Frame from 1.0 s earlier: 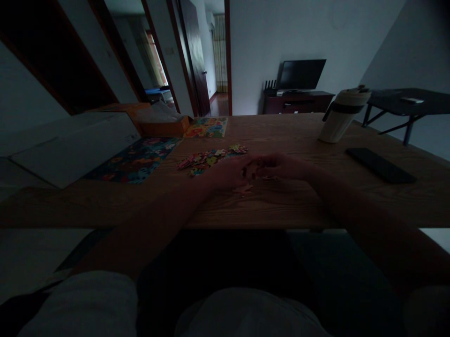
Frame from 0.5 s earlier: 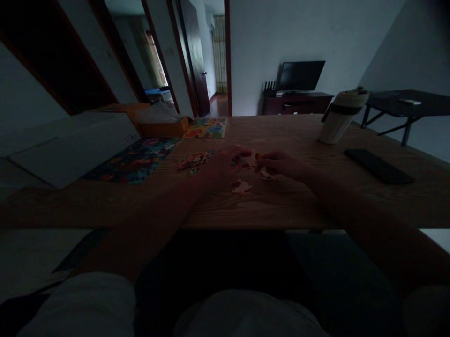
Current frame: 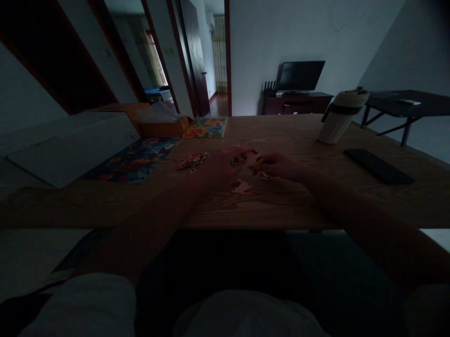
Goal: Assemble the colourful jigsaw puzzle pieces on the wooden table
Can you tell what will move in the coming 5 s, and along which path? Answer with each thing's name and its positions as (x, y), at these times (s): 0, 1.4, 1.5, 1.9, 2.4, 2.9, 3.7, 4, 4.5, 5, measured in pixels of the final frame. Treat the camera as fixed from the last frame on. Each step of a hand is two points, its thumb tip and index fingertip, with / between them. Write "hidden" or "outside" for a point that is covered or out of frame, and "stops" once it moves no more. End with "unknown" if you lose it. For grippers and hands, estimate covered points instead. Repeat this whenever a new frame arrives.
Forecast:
pink jigsaw piece with red spots: (252, 159) (250, 180) (251, 180) (249, 180) (252, 184) stops
left hand: (242, 165)/(253, 149) (236, 188)/(237, 175) (234, 187)/(237, 175) (235, 184)/(240, 175) unknown
right hand: (254, 168)/(253, 174) (253, 188)/(257, 185) (257, 188)/(261, 184) (252, 187)/(253, 179) (258, 191)/(249, 181) (259, 190)/(250, 184) (258, 190)/(250, 180) (260, 191)/(249, 183) stops

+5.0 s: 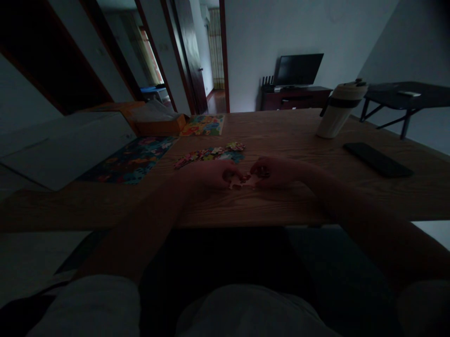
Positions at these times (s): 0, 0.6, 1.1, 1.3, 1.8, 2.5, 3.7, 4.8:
pink jigsaw piece: (236, 182) (226, 184) (244, 163) (247, 162) hidden hidden hidden hidden
pink jigsaw piece with red spots: (250, 182) (249, 181) (252, 180) (252, 180) (252, 180) (241, 181) hidden hidden
pink and yellow jigsaw piece: hidden hidden (266, 172) (266, 172) (266, 172) hidden (260, 175) (253, 190)
left hand: (230, 187)/(243, 180) (237, 182)/(235, 178) (248, 163)/(237, 158) (251, 166)/(244, 159) (253, 187)/(249, 169) (235, 188)/(244, 175) (249, 185)/(253, 182) (246, 185)/(249, 184)
right hand: (258, 187)/(251, 181) (257, 187)/(253, 180) (251, 170)/(248, 173) (253, 161)/(254, 168) (257, 163)/(257, 161) (250, 182)/(249, 176) (270, 179)/(266, 172) (260, 198)/(257, 187)

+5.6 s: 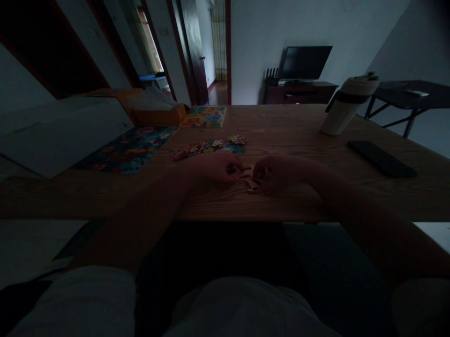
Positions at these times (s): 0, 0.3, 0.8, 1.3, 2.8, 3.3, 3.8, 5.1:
pink and yellow jigsaw piece: (252, 185) (254, 186) (254, 187) (256, 186) (259, 171) stops
left hand: (237, 181)/(243, 179) (238, 181)/(242, 180) (236, 182)/(241, 179) (238, 181)/(241, 182) (245, 164)/(244, 159) (242, 171)/(242, 167) (242, 181)/(243, 174) (247, 157)/(240, 155)
right hand: (259, 191)/(258, 183) (260, 193)/(258, 183) (256, 195)/(263, 186) (262, 195)/(261, 181) (252, 164)/(250, 164) (267, 155)/(267, 156) (268, 157)/(264, 159) (255, 154)/(254, 155)

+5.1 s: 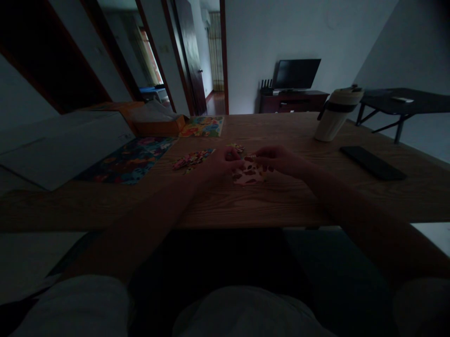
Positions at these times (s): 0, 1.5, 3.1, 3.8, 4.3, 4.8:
lime green jigsaw piece: hidden hidden hidden hidden (224, 162) (234, 176)
left hand: (245, 164)/(238, 162) (251, 182)/(256, 172) unknown
right hand: (252, 161)/(252, 163) (259, 170)/(254, 169) (261, 182)/(251, 172) (271, 183)/(255, 170) (271, 184)/(254, 170) (273, 182)/(258, 168)

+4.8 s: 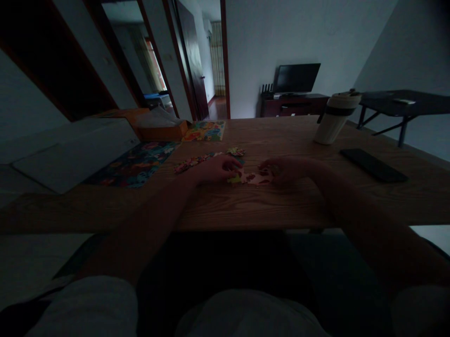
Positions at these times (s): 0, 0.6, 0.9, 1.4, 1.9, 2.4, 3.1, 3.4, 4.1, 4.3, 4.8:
left hand: (237, 175)/(242, 169) (239, 185)/(247, 182) (240, 188)/(251, 180) (238, 188)/(248, 185) (217, 164)/(216, 159) (215, 166)/(215, 162) (205, 167)/(204, 166) (194, 160)/(194, 158) (202, 164)/(200, 159) (212, 160)/(209, 151) (222, 169)/(225, 166)

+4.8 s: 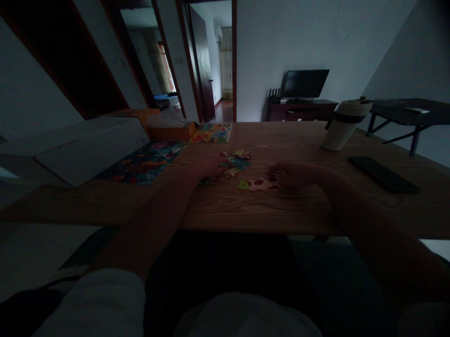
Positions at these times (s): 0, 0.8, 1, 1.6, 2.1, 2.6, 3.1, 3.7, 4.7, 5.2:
multicoloured jigsaw piece: (231, 172) (233, 172) (238, 171) (241, 169) (249, 166) (240, 191) (243, 197) (243, 197) (243, 197) (253, 197)
left hand: (228, 171)/(231, 167) (235, 181)/(231, 171) (236, 173)/(234, 168) (239, 170)/(240, 167) (253, 173)/(253, 157) (244, 186)/(233, 181) (240, 202)/(247, 187) (242, 205)/(238, 192) (238, 203)/(239, 191) (248, 202)/(251, 189)
right hand: (281, 187)/(269, 180) (280, 187)/(269, 181) (280, 188)/(270, 181) (269, 187)/(265, 177) (254, 168)/(255, 174) (257, 170)/(257, 171) (262, 175)/(260, 175) (258, 194)/(253, 188) (258, 187)/(257, 187) (257, 189)/(256, 188)

